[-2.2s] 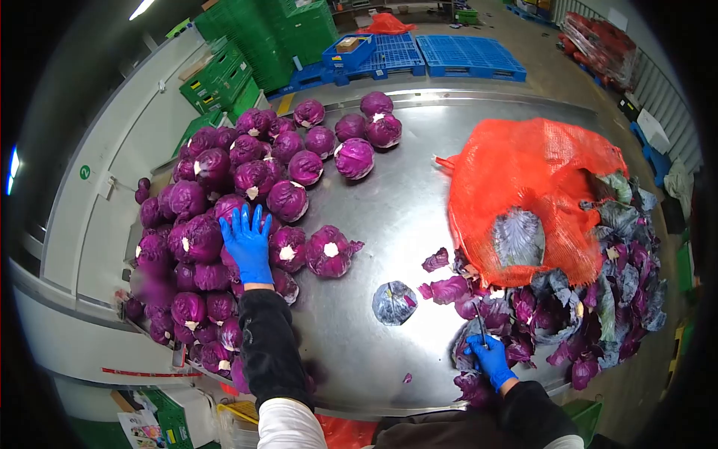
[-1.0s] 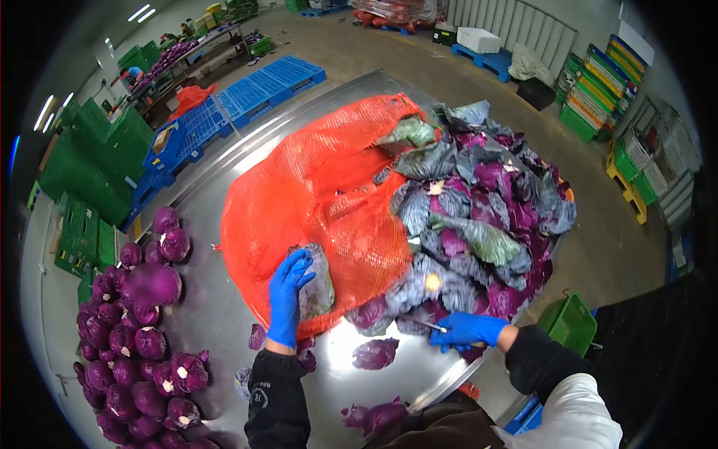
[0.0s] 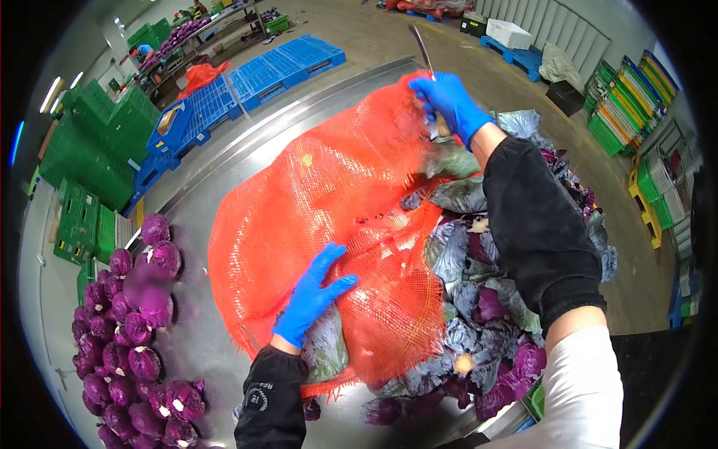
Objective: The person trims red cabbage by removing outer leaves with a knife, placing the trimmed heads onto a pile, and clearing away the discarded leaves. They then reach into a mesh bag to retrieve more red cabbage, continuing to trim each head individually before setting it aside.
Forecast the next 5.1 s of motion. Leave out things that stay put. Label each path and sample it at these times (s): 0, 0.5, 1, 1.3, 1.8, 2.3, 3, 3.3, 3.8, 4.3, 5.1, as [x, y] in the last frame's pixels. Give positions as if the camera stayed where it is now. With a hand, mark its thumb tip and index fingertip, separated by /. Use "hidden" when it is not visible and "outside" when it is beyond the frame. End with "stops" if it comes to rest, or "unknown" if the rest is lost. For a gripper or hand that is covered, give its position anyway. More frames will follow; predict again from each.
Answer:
knife: [425, 56] [448, 63] [473, 71] [402, 252] [360, 358] [332, 419] outside [353, 434] hidden hidden [375, 434]
orange mesh bag: [331, 224] [367, 269] [356, 218] [334, 278] [334, 278] [334, 278] [334, 278] [334, 278] [334, 278] [340, 271] [338, 313]
large red cabbage: hidden hidden [361, 267] [356, 281] [337, 334] outside outside [316, 448] [311, 448] outside outside
blue-green outer leaves with stem: hidden hidden hidden hidden hidden hidden hidden hidden hidden [395, 371] [320, 361]
left hand: [351, 282]/[340, 252] [269, 267]/[229, 255] [388, 277]/[351, 245] [365, 284]/[321, 258] [265, 347]/[289, 317] outside outside/[288, 443] [306, 444]/[290, 431] outside/[286, 435] outside/[295, 447] outside/[305, 442]

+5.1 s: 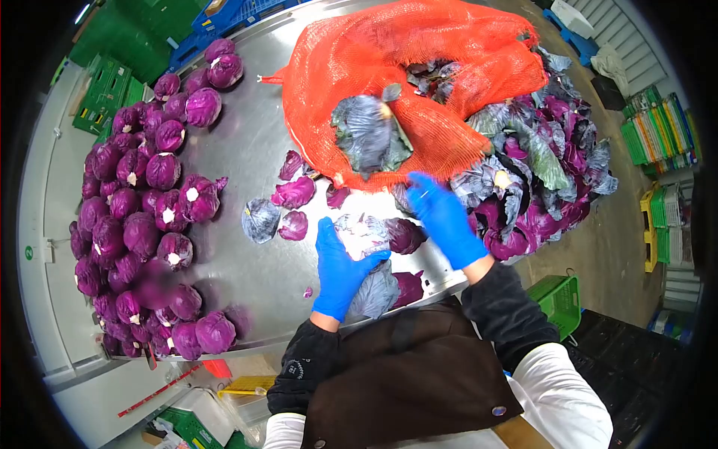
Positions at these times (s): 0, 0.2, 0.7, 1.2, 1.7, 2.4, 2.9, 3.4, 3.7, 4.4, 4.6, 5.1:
knife: [420, 194] [365, 224] [373, 213] [380, 202] [388, 192] [365, 223] [388, 226] [371, 230] [357, 242] [360, 248] [392, 236] [358, 248]
large red cabbage: [360, 244] [363, 241] [357, 256] [368, 244] [361, 266] [361, 265] [362, 261] [367, 257] [363, 253] [353, 268] [354, 266] [351, 273]
left hand: [384, 254]/[334, 218] [390, 253]/[344, 215] [363, 287]/[330, 234] [395, 266]/[340, 225] [381, 299]/[330, 249] [374, 285]/[334, 245] [378, 282]/[331, 248] [382, 273]/[341, 234] [384, 272]/[346, 232] [366, 292]/[324, 251] [365, 292]/[325, 251] [360, 279]/[322, 250]
right hand: [408, 196]/[412, 178] [371, 239]/[373, 208] [371, 215]/[374, 191] [370, 243]/[368, 221] [386, 215]/[396, 210] [364, 245]/[373, 239] [381, 237]/[387, 225] [382, 250]/[390, 212] [377, 250]/[376, 226] [364, 265]/[362, 236] [389, 247]/[380, 225] [372, 271]/[364, 250]

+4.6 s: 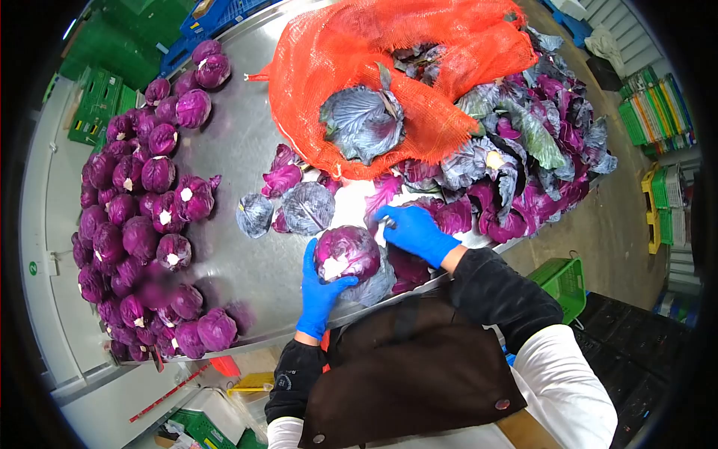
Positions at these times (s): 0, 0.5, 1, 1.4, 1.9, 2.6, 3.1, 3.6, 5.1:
knife: [384, 222] [349, 236] [338, 253] [396, 192] [395, 204] [342, 220] [362, 195] [348, 235] [361, 244]
large red cabbage: [347, 255] [344, 262] [340, 260] [331, 253] [340, 243] [345, 229] [361, 245] [341, 255] [338, 254]
left hand: [358, 280]/[317, 241] [354, 268]/[314, 241] [349, 271]/[316, 243] [327, 265]/[304, 236] [359, 251]/[306, 230] [372, 244]/[341, 210] [381, 269]/[335, 221] [364, 280]/[311, 239] [349, 287]/[311, 231]
right hand: [382, 234]/[371, 212] [365, 259]/[355, 238] [365, 264]/[355, 247] [385, 203]/[385, 178] [389, 213]/[397, 207] [364, 231]/[365, 205] [361, 212]/[366, 195] [346, 257]/[358, 234] [379, 254]/[371, 243]

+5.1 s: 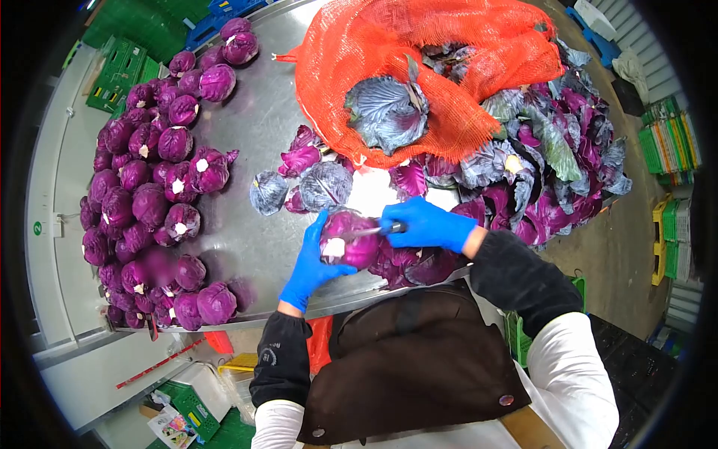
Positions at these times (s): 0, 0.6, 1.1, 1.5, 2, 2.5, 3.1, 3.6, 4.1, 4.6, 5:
knife: [372, 231] [369, 228] [371, 225] [369, 222] [346, 236] [359, 231] [358, 236] [335, 242] [372, 223] [362, 212] [342, 256]
large red cabbage: [349, 239] [344, 261] [338, 261] [353, 247] [348, 246] [339, 252] [358, 263] [353, 270] [330, 261] [334, 265] [355, 279]
left hand: [356, 273]/[324, 214] [362, 281]/[314, 245] [352, 287]/[311, 246] [365, 275]/[334, 225] [369, 263]/[321, 231] [347, 274]/[312, 230] [367, 281]/[341, 231] [343, 281]/[342, 230] [283, 254]/[308, 232] [308, 280]/[322, 226] [348, 300]/[351, 245]
right hand: [390, 243]/[383, 231] [364, 238]/[370, 227] [371, 242]/[368, 231] [367, 239]/[362, 207] [374, 246]/[369, 229] [352, 245]/[348, 219] [367, 253]/[365, 239] [350, 262]/[338, 237] [352, 250]/[345, 210] [360, 257]/[364, 255] [357, 280]/[347, 256]

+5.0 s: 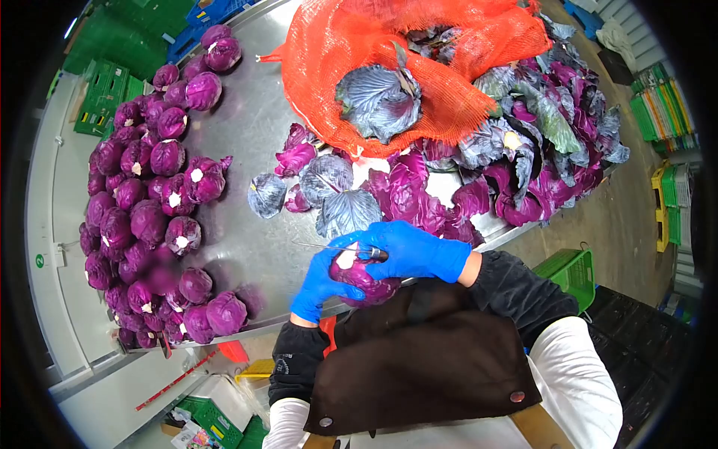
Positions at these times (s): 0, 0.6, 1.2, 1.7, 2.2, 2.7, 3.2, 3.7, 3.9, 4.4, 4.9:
knife: [350, 250] [436, 188] [392, 194] [449, 7] [468, 23] [493, 47] [375, 208] [372, 218] [382, 234] [375, 225] [368, 217]
orange mesh bag: [404, 59] [404, 59] [404, 59] [406, 45] [418, 46] [405, 56] stops
large red cabbage: [365, 273] [320, 237] [191, 129] [227, 75] stops
small red cabbage: hidden hidden hidden [438, 30] [454, 44] [413, 33] [328, 234] [337, 234] [344, 227] [347, 216] [337, 222]
left hand: [361, 295]/[357, 238] [288, 235]/[299, 213] [173, 153]/[191, 137] [381, 27]/[392, 23] [450, 30]/[454, 37] [345, 60]/[377, 42] [315, 255]/[312, 234] [358, 245]/[303, 224] [370, 239]/[311, 222] [370, 229]/[316, 211] [311, 215]/[291, 213]
right hand: [368, 273]/[355, 249] [420, 207]/[426, 189] [393, 216]/[386, 202] [447, 27]/[451, 18] [494, 39]/[503, 31] [472, 60]/[473, 20] [363, 235]/[358, 209] [380, 239]/[381, 229] [385, 250]/[390, 247] [380, 240]/[385, 233] [382, 246]/[379, 210]

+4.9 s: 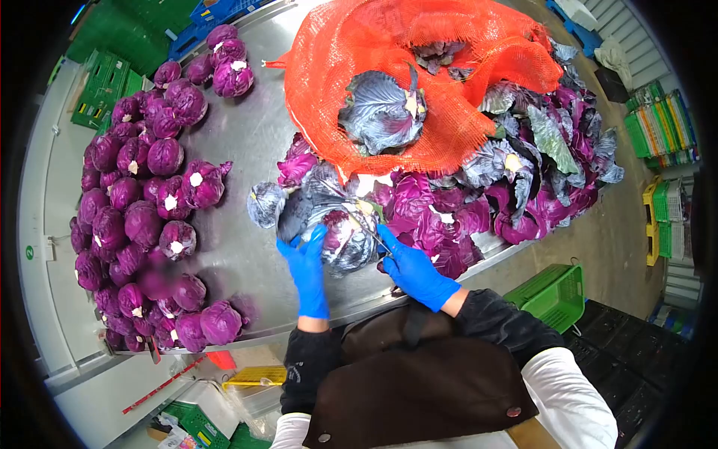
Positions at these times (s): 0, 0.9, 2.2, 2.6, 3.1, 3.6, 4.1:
knife: [371, 232] [382, 215] [352, 241] [388, 203] [350, 244] [375, 236] [359, 212]
small red cabbage: [342, 237] [343, 268] [355, 247] [355, 274] [364, 265] [332, 272] [348, 243]
grey-purple outer leaves: hidden [361, 225] [409, 177] stops
left hand: [316, 229]/[293, 225] [357, 280]/[332, 261] [383, 263]/[330, 226] [372, 294]/[326, 254] [387, 275]/[321, 236] [307, 272]/[324, 261] [370, 258]/[322, 225]
right hand: [385, 262]/[383, 226] [400, 239]/[394, 213] [369, 256]/[370, 225] [377, 214]/[388, 205] [368, 253]/[376, 238] [367, 250]/[370, 238] [362, 231]/[367, 193]

